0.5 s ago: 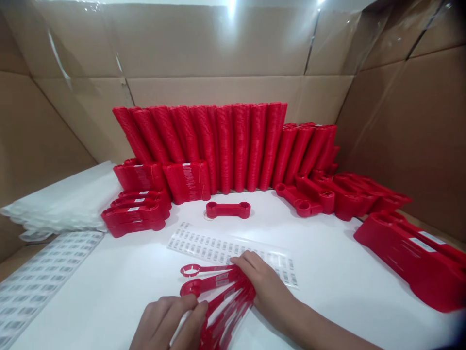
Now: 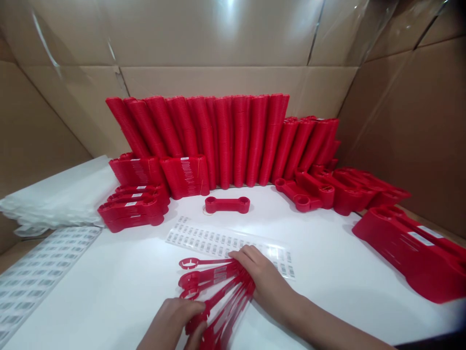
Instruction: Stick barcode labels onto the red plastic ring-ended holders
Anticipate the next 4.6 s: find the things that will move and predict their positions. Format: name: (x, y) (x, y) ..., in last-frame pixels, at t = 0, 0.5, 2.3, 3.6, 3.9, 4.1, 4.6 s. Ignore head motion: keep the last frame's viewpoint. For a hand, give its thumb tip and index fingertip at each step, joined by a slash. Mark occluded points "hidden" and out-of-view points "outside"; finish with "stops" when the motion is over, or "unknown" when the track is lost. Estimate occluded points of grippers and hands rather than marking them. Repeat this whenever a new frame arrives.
bunch of red ring-ended holders: (217, 294) (216, 297) (215, 295) (218, 285) (219, 290) (219, 289) (226, 296)
right hand: (242, 274)/(226, 259) (242, 275)/(226, 266) (247, 276)/(226, 265) (248, 274)/(234, 267) (246, 276)/(232, 270) (251, 286)/(230, 276) (271, 315)/(242, 272)

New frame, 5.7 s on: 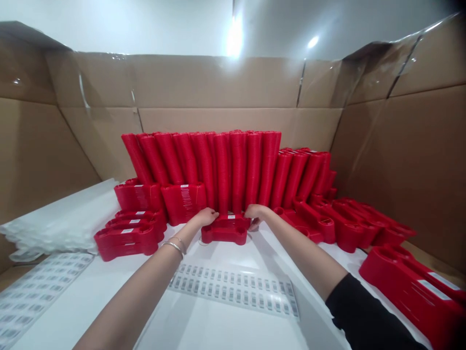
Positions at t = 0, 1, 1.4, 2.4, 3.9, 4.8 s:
bunch of red ring-ended holders: (224, 234) (224, 234) (224, 234) (233, 240) (218, 256) (217, 259)
left hand: (220, 213)/(218, 216) (224, 223)/(223, 221) (222, 223)/(223, 221) (218, 242)/(221, 236) (199, 246)/(194, 252) (219, 256)/(217, 264)
right hand: (240, 219)/(241, 222) (236, 226)/(236, 225) (236, 226)/(233, 226) (253, 241)/(249, 241) (233, 285)/(226, 282) (234, 285)/(225, 282)

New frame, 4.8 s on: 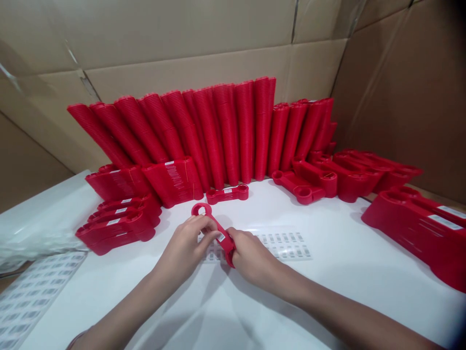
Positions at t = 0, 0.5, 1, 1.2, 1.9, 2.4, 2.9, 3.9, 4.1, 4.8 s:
bunch of red ring-ended holders: (218, 233) (218, 233) (217, 235) (217, 233) (218, 238) (220, 236) (220, 241) (218, 234) (220, 224) (227, 220)
small barcode label: (221, 237) (220, 237) (216, 235) (218, 234) (215, 264) (214, 262) (213, 263) (216, 262) (222, 248) (231, 250)
left hand: (218, 231)/(217, 239) (218, 231)/(216, 238) (208, 218)/(205, 212) (195, 211)/(199, 206) (179, 231)/(187, 229) (194, 230)/(194, 235) (218, 231)/(218, 240) (193, 209)/(198, 204) (193, 213)/(201, 203) (204, 250)/(213, 259)
right hand: (239, 255)/(229, 253) (239, 257)/(230, 255) (237, 257)/(229, 256) (237, 255)/(228, 254) (240, 252)/(225, 245) (241, 251)/(228, 245) (241, 251)/(226, 245) (240, 246)/(224, 239) (244, 237)/(229, 227) (250, 229)/(231, 211)

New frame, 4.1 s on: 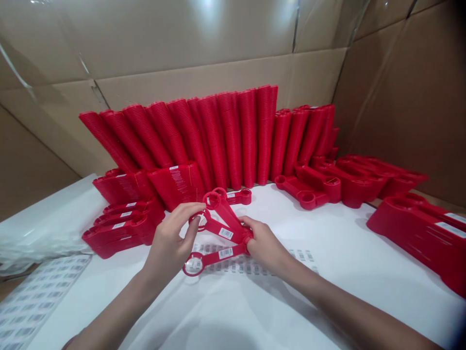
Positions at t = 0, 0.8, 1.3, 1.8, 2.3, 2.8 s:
bunch of red ring-ended holders: (224, 229) (231, 225) (229, 227) (216, 268) (269, 255) hidden
strip of barcode labels: (246, 262) (246, 262) (246, 262) (246, 262) (246, 262) (235, 259)
small barcode label: (226, 253) (235, 255) (230, 257) (235, 333) hidden hidden
small barcode label: (226, 233) (231, 247) (227, 247) (223, 327) hidden hidden
left hand: (198, 217)/(205, 208) (208, 255)/(217, 264) (201, 225)/(197, 219) (200, 242)/(202, 223) (195, 212)/(208, 203) (266, 267)/(264, 246)
right hand: (247, 242)/(232, 232) (253, 234)/(235, 215) (248, 239)/(230, 223) (232, 291)/(228, 291) (286, 289)/(285, 289) unknown

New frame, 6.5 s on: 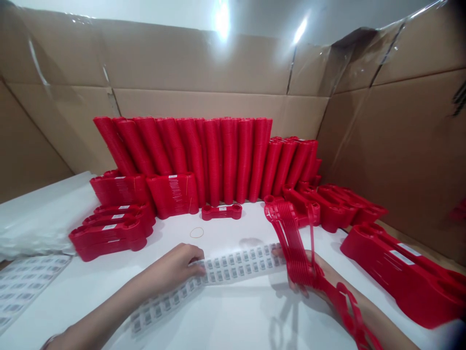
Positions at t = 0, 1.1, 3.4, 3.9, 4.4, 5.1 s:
bunch of red ring-ended holders: hidden (286, 258) hidden hidden (267, 250) (242, 239)
strip of barcode labels: (208, 272) (213, 292) (216, 249) (216, 249) (187, 275) (180, 273)
left hand: (204, 270)/(192, 276) (240, 273)/(230, 273) (160, 235)/(160, 242) (156, 237)/(157, 243) (202, 264)/(205, 238) (201, 256)/(193, 253)

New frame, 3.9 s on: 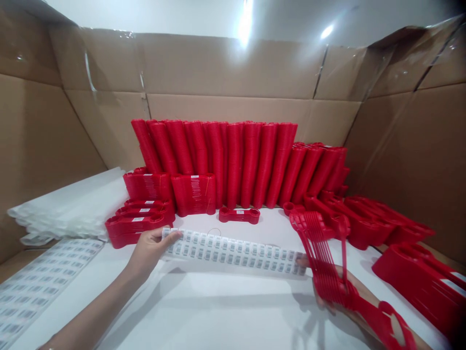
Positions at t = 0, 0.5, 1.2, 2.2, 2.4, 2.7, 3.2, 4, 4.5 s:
bunch of red ring-ended holders: hidden (292, 259) (264, 245) (269, 245) (270, 245) (271, 244) (263, 244) (275, 259) (271, 258)
strip of barcode labels: (234, 252) (211, 273) (201, 270) (190, 273) (191, 270) (193, 269) (193, 265) (182, 259) (182, 259)
small barcode label: hidden hidden hidden hidden hidden hidden hidden (285, 288) (276, 285)
left hand: (182, 233)/(181, 239) (227, 264)/(228, 239) (223, 257)/(214, 253) (191, 274)/(180, 259) (180, 273)/(171, 259) (169, 274)/(161, 261) (176, 270)/(183, 246) (237, 254)/(242, 255) (269, 249)/(264, 255)

